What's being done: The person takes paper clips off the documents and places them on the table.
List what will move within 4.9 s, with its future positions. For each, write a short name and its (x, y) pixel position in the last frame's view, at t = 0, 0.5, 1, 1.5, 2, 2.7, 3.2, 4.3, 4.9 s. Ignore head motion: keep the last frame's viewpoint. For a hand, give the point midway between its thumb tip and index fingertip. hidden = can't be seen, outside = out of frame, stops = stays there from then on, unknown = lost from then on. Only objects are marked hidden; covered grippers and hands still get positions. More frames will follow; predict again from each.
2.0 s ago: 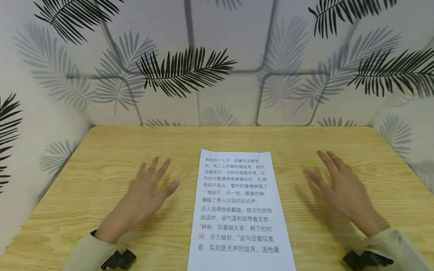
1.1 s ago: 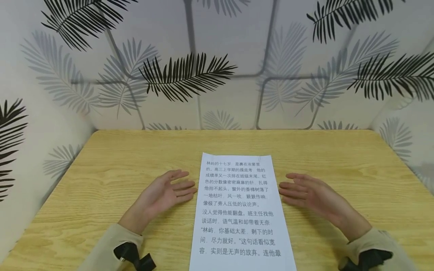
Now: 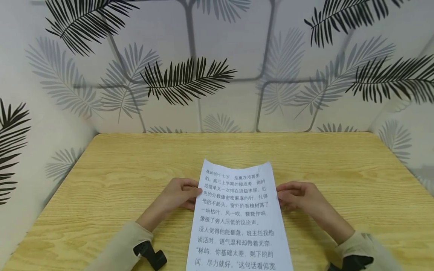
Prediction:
white printed document: (237, 218) (236, 219) (240, 207) (247, 200) (249, 202) (251, 206) stops
small metal paper clip: (260, 167) (260, 170) (268, 148) (273, 136) (276, 138) (283, 143) (285, 146) stops
small metal paper clip: (212, 166) (211, 166) (207, 148) (209, 141) (208, 144) (215, 145) stops
left hand: (205, 184) (204, 186) (202, 176) (204, 171) (206, 173) stops
right hand: (273, 187) (269, 190) (278, 179) (292, 145) (287, 131) (280, 137) (281, 139) (284, 138) (288, 139)

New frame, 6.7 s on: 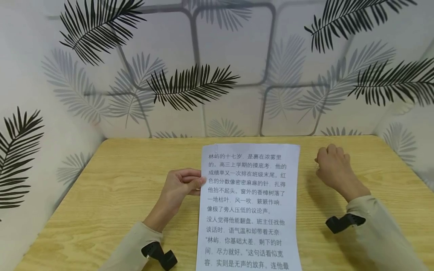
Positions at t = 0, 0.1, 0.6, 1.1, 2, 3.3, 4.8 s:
small metal paper clip: (317, 165) (318, 166) (319, 169) (319, 173) (321, 179) hidden (319, 178)
right hand: (311, 161) (312, 162) (312, 164) (314, 166) (317, 172) (290, 132) (223, 142)

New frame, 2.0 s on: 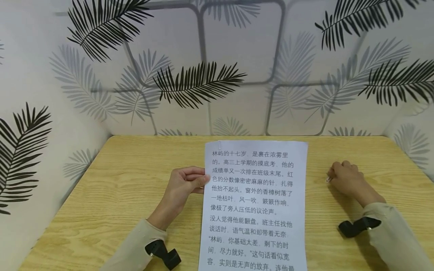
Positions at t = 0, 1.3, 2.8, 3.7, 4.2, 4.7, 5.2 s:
right hand: (324, 173) (298, 132) (228, 141) (223, 141) (223, 141) (222, 142) (226, 144)

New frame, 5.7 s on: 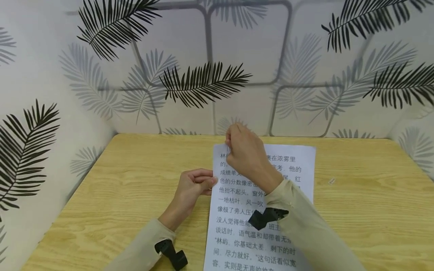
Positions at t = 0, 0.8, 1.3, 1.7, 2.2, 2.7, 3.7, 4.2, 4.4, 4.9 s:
white printed document: (261, 209) (259, 210) (258, 209) (255, 208) (254, 203) stops
small metal paper clip: (227, 148) (228, 147) (228, 144) (243, 133) (257, 130) (281, 133) (323, 138) (346, 152) (348, 156) (349, 171)
right hand: (231, 144) (232, 142) (234, 139) (246, 128) (260, 125) (280, 128) (322, 137) (345, 152) (348, 157) (344, 168)

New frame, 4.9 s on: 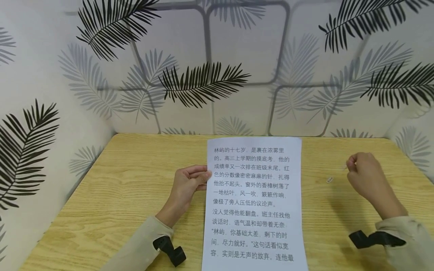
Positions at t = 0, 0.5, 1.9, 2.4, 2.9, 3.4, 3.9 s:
small metal paper clip: (346, 170) (339, 178) (335, 182) stops
right hand: (341, 167) (337, 173) (332, 177) (330, 172) (293, 176) (289, 180) (279, 182)

